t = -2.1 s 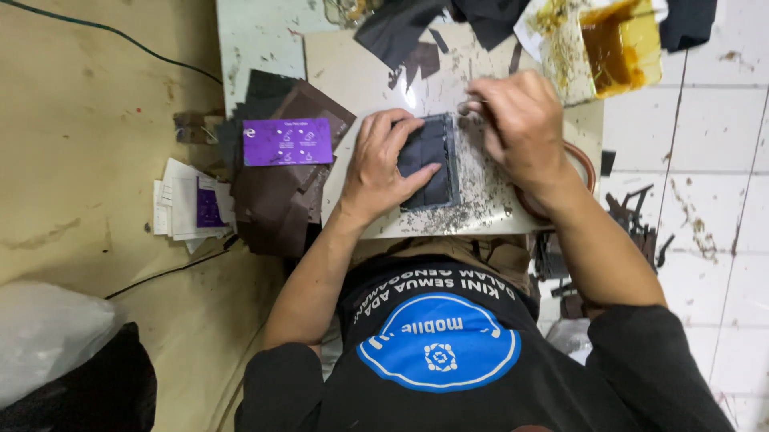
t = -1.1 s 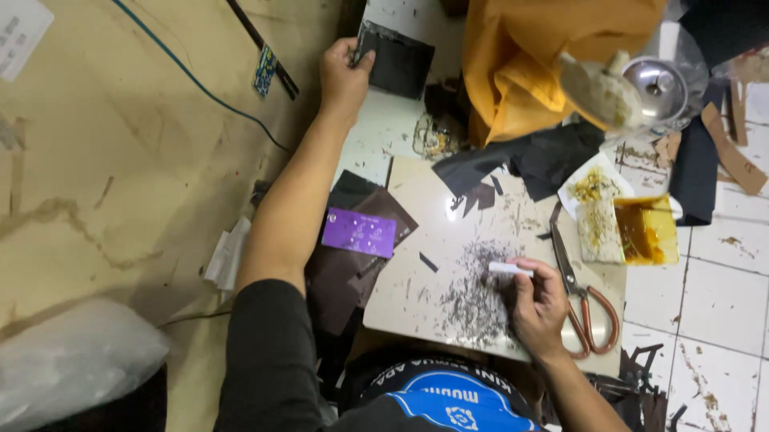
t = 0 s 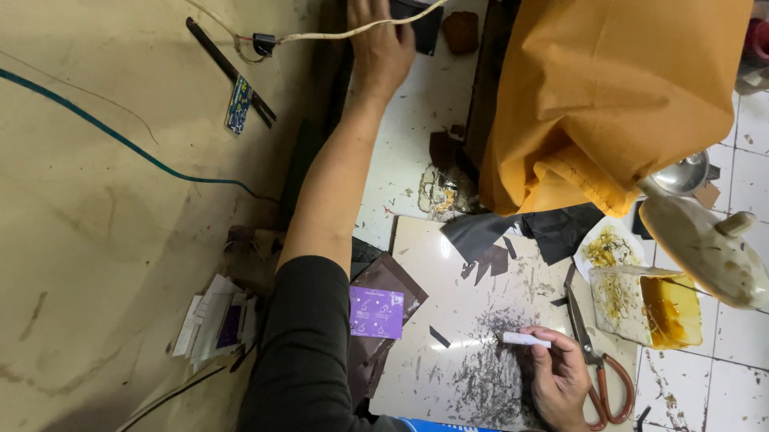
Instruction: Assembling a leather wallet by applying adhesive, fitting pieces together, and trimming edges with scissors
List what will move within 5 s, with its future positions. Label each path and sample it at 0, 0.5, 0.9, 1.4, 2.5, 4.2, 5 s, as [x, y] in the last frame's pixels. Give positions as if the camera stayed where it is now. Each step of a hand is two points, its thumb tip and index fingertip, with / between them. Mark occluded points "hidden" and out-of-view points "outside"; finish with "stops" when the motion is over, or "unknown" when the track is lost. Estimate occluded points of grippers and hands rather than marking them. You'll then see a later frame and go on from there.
black leather wallet panel: [417, 26] [398, 19] hidden hidden hidden hidden hidden
white glue applicator stick: [525, 340] [524, 338] [519, 329] [533, 362] [625, 347] [581, 367] [581, 367]
purple card: [375, 312] [375, 312] [375, 312] [371, 313] [532, 342] stops
black fabric piece: [477, 232] [477, 232] [477, 232] [477, 232] [477, 232] [511, 232] [510, 238]
steel kettle: [681, 172] [681, 172] [681, 172] [681, 172] [681, 172] [681, 172] [629, 127]
left hand: [408, 20]/outside [450, 63]/[460, 25] [412, 99]/[410, 88] [370, 345]/[341, 312] [415, 309]/[386, 272] [488, 240]/[493, 218] [499, 242]/[501, 222]
right hand: [539, 348]/[538, 337] [538, 347]/[536, 334] [541, 344]/[540, 331] [554, 387]/[555, 372] [643, 367]/[656, 367] [738, 188]/[756, 180] [652, 131]/[646, 137]

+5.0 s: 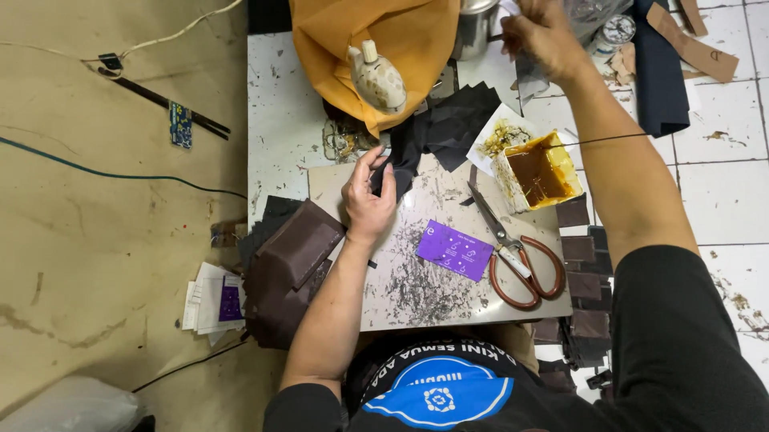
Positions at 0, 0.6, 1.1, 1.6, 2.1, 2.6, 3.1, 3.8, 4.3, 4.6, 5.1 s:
white glue applicator stick: [514, 263] [514, 263] [514, 263] [514, 263] [514, 263] [514, 263] [514, 263] [514, 263] [514, 263] [448, 263] [460, 238]
purple card: [455, 250] [455, 250] [455, 250] [455, 250] [455, 250] [455, 250] [449, 249] [476, 234] [473, 213] [491, 206] [540, 221]
black fabric piece: [399, 162] [389, 172] [391, 165] [437, 144] [421, 129] [399, 150] stops
black and brown fabric bundle: [460, 124] [453, 124] [463, 99] [474, 77] [456, 129] [441, 154] stops
left hand: [389, 168]/[380, 149] [364, 175]/[367, 158] [360, 172]/[357, 155] [419, 147]/[415, 130] [411, 148]/[399, 123] [354, 252]/[353, 242] [290, 279]/[275, 258] [403, 234]/[394, 197] [411, 311]/[408, 280] [438, 284]/[443, 271] [477, 274]/[450, 229]
right hand: [506, 21]/[502, 29] [464, 128]/[456, 85] [473, 101]/[477, 87] [484, 67]/[489, 68] [483, 124]/[453, 96] [696, 15]/[681, 33] [462, 282]/[464, 234] [485, 251]/[492, 249] [480, 229]/[483, 222] [498, 226]/[504, 221] [535, 247]/[546, 251]

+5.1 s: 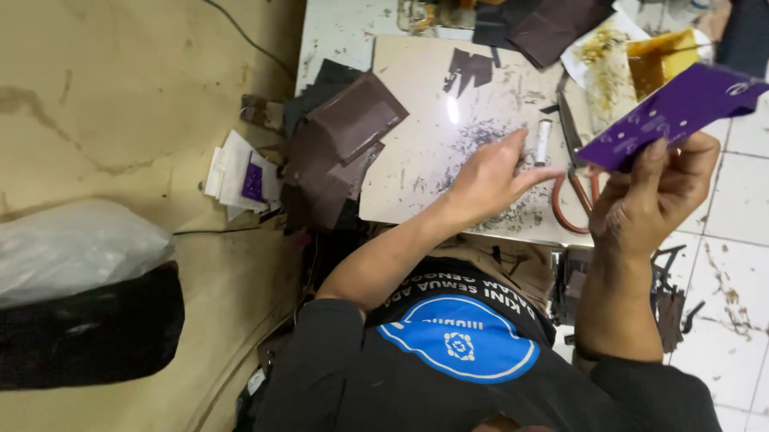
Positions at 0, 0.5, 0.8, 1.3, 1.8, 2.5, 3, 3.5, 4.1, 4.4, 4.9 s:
purple card: [670, 116] [536, 138] [539, 142] [511, 164] [503, 166] [476, 173] stops
red-handled scissors: [578, 162] [578, 162] [578, 162] [578, 162] [578, 162] [578, 162] [578, 162] [578, 162] [578, 162] [574, 160] [575, 199]
brown wallet panel with lining: [354, 124] [372, 111] [398, 125] [432, 192] [428, 193] [432, 185] [438, 205] [438, 202] [447, 189] [452, 181] [461, 170]
left hand: [558, 177]/[531, 130] [371, 124]/[336, 64] [397, 128]/[384, 123] [441, 173]/[440, 168] [434, 178]/[434, 173] [440, 189]/[432, 185] [449, 205]/[449, 202] [443, 191]/[443, 188] [447, 190]/[433, 186] [447, 182]/[439, 182] [459, 175]/[446, 171]
right hand: [661, 141]/[667, 150] [553, 160]/[573, 135] [558, 159]/[575, 135] [528, 176]/[539, 144] [520, 180]/[528, 151] [438, 218]/[449, 173] [440, 238]/[452, 194] [459, 203]/[451, 186] [468, 187]/[460, 181] [572, 183]/[592, 159] [554, 238]/[572, 195]

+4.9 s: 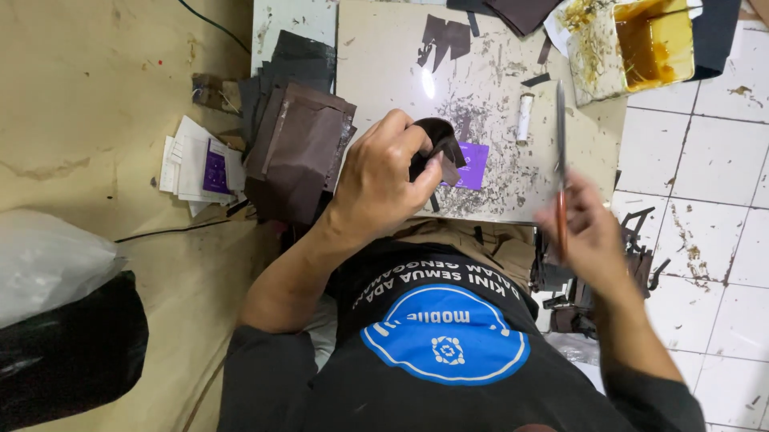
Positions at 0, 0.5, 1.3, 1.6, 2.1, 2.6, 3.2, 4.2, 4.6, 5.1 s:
red-handled scissors: [561, 180] [482, 231] [479, 231] [481, 236] [481, 238] [480, 240] [478, 241] [483, 236] [478, 234] [475, 237]
brown wallet panel with lining: [439, 152] [447, 163] [437, 163] [433, 160] [432, 163] [431, 165] [432, 172] [450, 216] [445, 214] [441, 219]
left hand: [437, 157]/[422, 154] [443, 175]/[434, 170] [440, 173]/[430, 170] [439, 171]/[427, 169] [440, 173]/[427, 172] [436, 172]/[423, 170] [435, 174]/[424, 173] [451, 188]/[435, 193] [445, 190]/[427, 194] [440, 193]/[422, 194]
right hand: [537, 218]/[554, 171] [474, 258]/[466, 238] [482, 259]/[465, 239] [492, 268]/[467, 247] [499, 269]/[464, 247] [495, 267]/[467, 247] [491, 265]/[464, 247] [493, 253]/[452, 237] [487, 250]/[454, 235] [480, 254]/[453, 236]

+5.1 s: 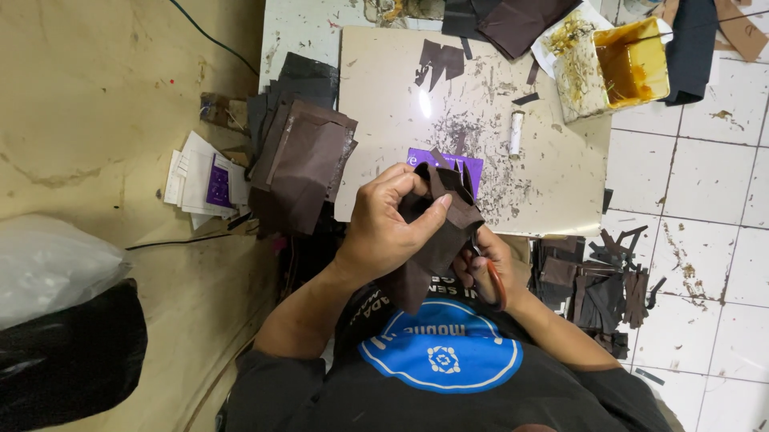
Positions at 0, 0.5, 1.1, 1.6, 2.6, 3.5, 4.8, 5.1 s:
purple card: [448, 164] [448, 164] [448, 164] [448, 164] [527, 182] [568, 166] [559, 163] [557, 166]
red-handled scissors: [476, 244] [485, 234] [554, 249] [563, 152] [577, 147] stops
brown wallet panel with lining: [443, 224] [404, 198] [356, 164] [356, 164] [356, 164] [356, 164] [356, 164] [373, 159]
small brown offcut strip: [440, 160] [440, 160] [440, 160] [440, 160] [440, 160] [458, 136] hidden hidden
left hand: [441, 200]/[425, 202] [411, 176]/[394, 180] [400, 208]/[400, 198] [456, 95]/[452, 36] [450, 190]/[465, 169] [454, 138]/[452, 146] [407, 218]/[393, 227] [387, 199]/[355, 143]
right hand: [481, 261]/[453, 245] [497, 257]/[467, 242] [544, 276]/[527, 237] [557, 179]/[571, 152] [535, 202]/[539, 194] [571, 180]/[582, 180] [563, 170]/[569, 168] [554, 170]/[576, 161]

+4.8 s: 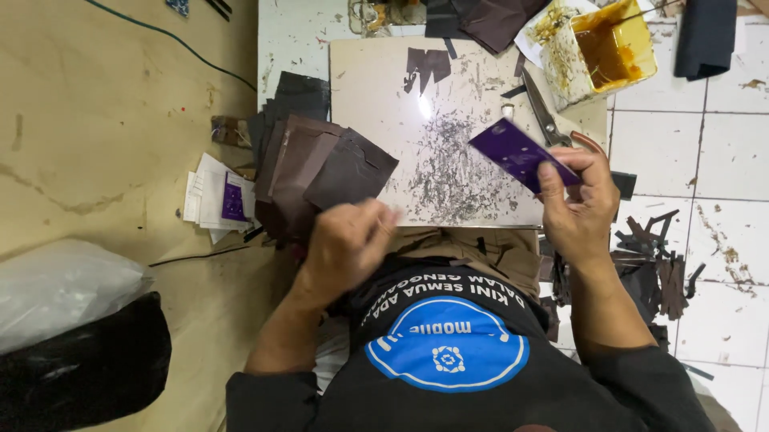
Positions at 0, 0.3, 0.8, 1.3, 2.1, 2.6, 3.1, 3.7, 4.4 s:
purple card: [521, 156] [526, 154] [468, 144] [507, 136] [466, 159] [470, 150] [458, 174] [460, 176] [459, 161]
brown wallet panel with lining: [352, 170] [360, 167] [351, 168] [394, 185] [391, 196] [392, 187] [384, 187] [387, 190] [419, 176]
left hand: [398, 221]/[385, 231] [380, 203]/[344, 152] [375, 200]/[373, 189] [388, 151]/[396, 151] [412, 176]/[425, 159] [414, 174]/[421, 152] [407, 170]/[412, 147] [413, 157]/[417, 158] [431, 148]/[437, 133]
right hand: [547, 161]/[556, 158] [539, 162]/[561, 151] [483, 160]/[495, 137] [522, 143]/[553, 112] [479, 161]/[494, 132] [480, 157]/[498, 127] [475, 176]/[484, 145] [478, 175]/[475, 148] [517, 139]/[525, 121]

